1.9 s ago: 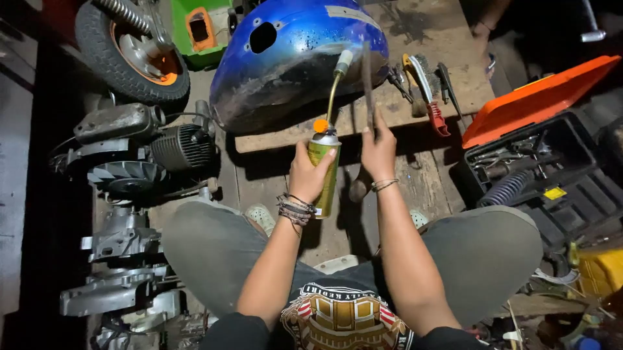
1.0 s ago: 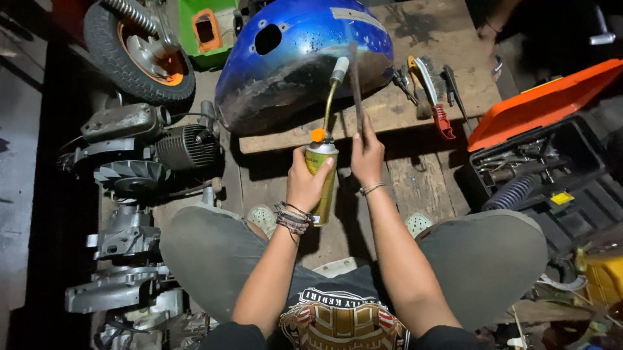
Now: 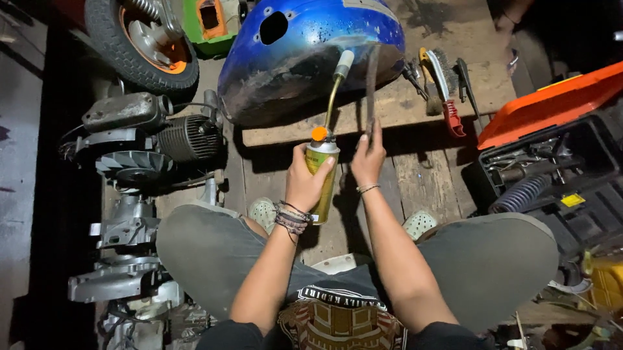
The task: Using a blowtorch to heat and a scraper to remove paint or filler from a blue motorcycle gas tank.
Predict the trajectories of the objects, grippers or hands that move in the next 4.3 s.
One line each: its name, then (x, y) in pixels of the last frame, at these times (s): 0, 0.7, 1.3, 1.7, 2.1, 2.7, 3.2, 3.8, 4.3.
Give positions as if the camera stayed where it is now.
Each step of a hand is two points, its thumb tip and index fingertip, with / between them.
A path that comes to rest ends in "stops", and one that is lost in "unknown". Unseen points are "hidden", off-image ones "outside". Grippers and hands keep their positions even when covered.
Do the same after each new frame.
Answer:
long rusty knife: (370, 111) (364, 110) (370, 111) (369, 112) (361, 112) (365, 111) (366, 112) (365, 113) (379, 128)
right hand: (366, 138)/(376, 118) (362, 140)/(371, 121) (367, 138)/(377, 119) (364, 141)/(375, 123) (360, 138)/(369, 119) (363, 137)/(372, 116) (363, 140)/(373, 120) (362, 141)/(371, 122) (377, 152)/(379, 142)

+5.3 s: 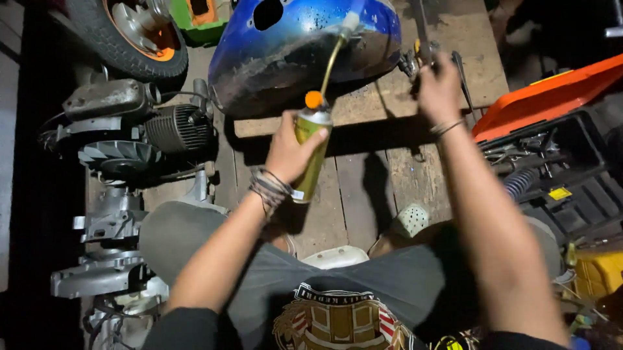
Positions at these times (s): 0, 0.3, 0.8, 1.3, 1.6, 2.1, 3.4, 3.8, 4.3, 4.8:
blowtorch with gold gas canister: (312, 129) (299, 102) (293, 81) (298, 77) (301, 79) (311, 84) (339, 135) (366, 142) (371, 148) (370, 148)
long rusty knife: (423, 41) (449, 42) (426, 27) (427, 24) (432, 20) (426, 28) (448, 30) (465, 36) (460, 40) (453, 48)
left hand: (322, 134)/(302, 117) (309, 107)/(283, 94) (299, 81)/(286, 80) (293, 75)/(293, 80) (297, 78)/(296, 81) (320, 81)/(308, 83) (337, 142)/(338, 127) (368, 152)/(359, 124) (375, 158)/(367, 132) (372, 156)/(365, 131)
right hand: (426, 70)/(423, 56) (460, 64)/(461, 45) (449, 52)/(454, 37) (450, 50)/(453, 31) (456, 46)/(461, 28) (451, 51)/(449, 33) (473, 58)/(476, 40) (490, 67)/(494, 49) (483, 64)/(490, 48) (475, 66)/(476, 53)

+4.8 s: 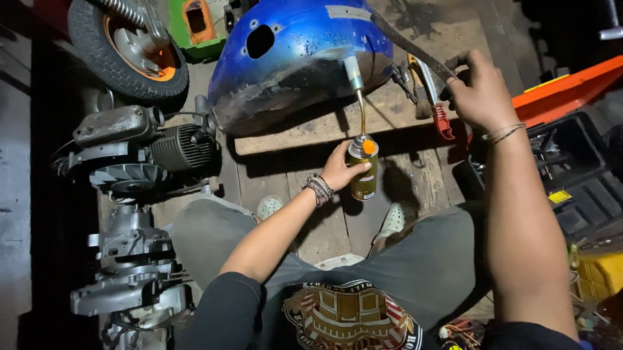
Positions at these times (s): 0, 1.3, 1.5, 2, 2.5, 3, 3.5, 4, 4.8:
long rusty knife: (433, 64) (416, 78) (417, 77) (418, 77) (414, 76) (413, 84) (407, 83) (421, 75) (411, 81)
left hand: (366, 167)/(358, 143) (363, 165)/(356, 141) (363, 166)/(356, 140) (364, 165)/(359, 141) (370, 164)/(360, 141) (368, 160)/(361, 137) (366, 156)/(359, 133) (355, 153)/(353, 132) (354, 155)/(357, 136)
right hand: (454, 81)/(455, 68) (440, 92)/(441, 74) (441, 93)/(443, 79) (439, 92)/(443, 81) (434, 94)/(437, 78) (428, 98)/(434, 83) (422, 99)/(426, 82) (442, 91)/(449, 77) (431, 95)/(433, 82)

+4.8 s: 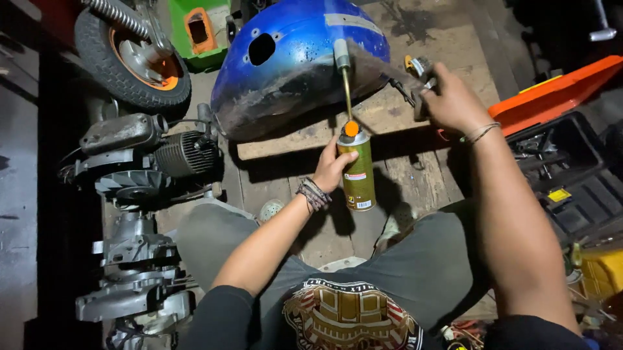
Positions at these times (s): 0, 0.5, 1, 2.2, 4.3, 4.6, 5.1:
blowtorch with gold gas canister: (354, 151) (357, 158) (346, 153) (332, 156) (345, 157) (328, 166) (325, 169)
long rusty knife: (407, 80) (408, 73) (412, 72) (403, 73) (398, 97) stops
wide-blade putty scraper: hidden hidden hidden hidden hidden (447, 73) (375, 108)
left hand: (352, 155)/(355, 136) (356, 162)/(358, 143) (345, 157)/(348, 145) (330, 158)/(336, 150) (346, 159)/(348, 149) (334, 172)/(326, 147) (334, 170)/(325, 159)
right hand: (427, 93)/(429, 80) (425, 87)/(427, 70) (435, 87)/(440, 74) (426, 88)/(428, 79) outside (437, 83)/(454, 79) (378, 142)/(389, 119)

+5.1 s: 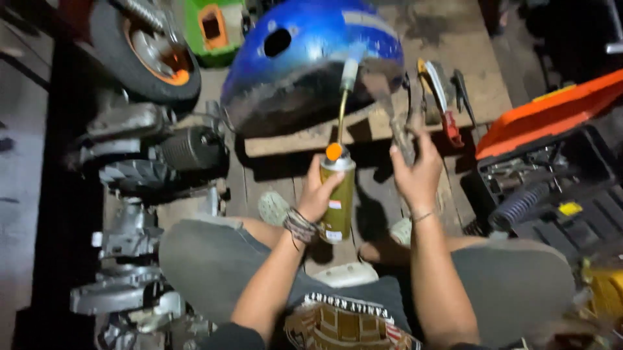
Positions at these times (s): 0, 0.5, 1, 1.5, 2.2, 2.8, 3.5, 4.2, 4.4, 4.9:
blowtorch with gold gas canister: (337, 175) (337, 176) (338, 166) (336, 165) (334, 165) (334, 166) (332, 164) (329, 169) (329, 170) (323, 172)
wide-blade putty scraper: (392, 117) (389, 110) (391, 92) (387, 83) (391, 87) (393, 89) (389, 87) (389, 79) (381, 79) (370, 77)
left hand: (345, 176)/(337, 164) (346, 173)/(335, 162) (347, 164)/(337, 153) (347, 164)/(335, 153) (344, 165)/(333, 150) (343, 165)/(333, 154) (340, 161)/(330, 150) (337, 167)/(326, 150) (338, 169)/(326, 151) (330, 171)/(324, 159)
right hand: (394, 151)/(407, 129) (387, 142)/(396, 122) (395, 116)/(397, 93) (393, 108)/(395, 85) (397, 113)/(398, 91) (398, 112)/(399, 90) (393, 110)/(394, 88) (396, 103)/(396, 83) (388, 105)/(388, 84) (379, 104)/(379, 81)

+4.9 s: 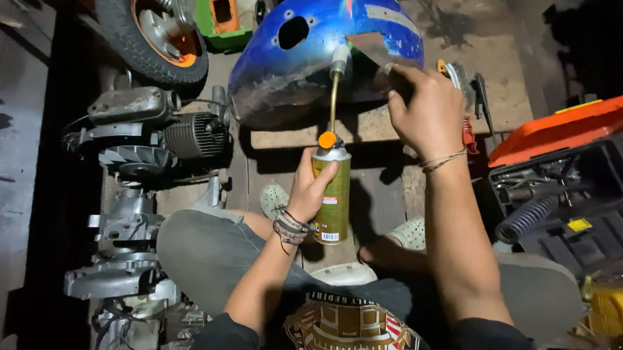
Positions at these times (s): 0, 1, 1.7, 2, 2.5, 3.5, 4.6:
blowtorch with gold gas canister: (331, 166) (329, 167) (339, 170) (340, 170) (335, 166) (328, 166) (355, 171)
wide-blade putty scraper: (387, 68) (383, 67) (403, 70) (400, 69) (392, 74) (387, 78) (411, 80)
left hand: (339, 166)/(332, 153) (334, 168)/(329, 157) (338, 171)/(334, 160) (344, 173)/(338, 159) (340, 168)/(333, 153) (332, 166)/(326, 148) (359, 174)/(351, 155)
right hand: (395, 98)/(397, 73) (392, 101)/(393, 77) (412, 96)/(415, 73) (407, 98)/(410, 77) (399, 106)/(400, 81) (392, 107)/(393, 83) (419, 105)/(420, 81)

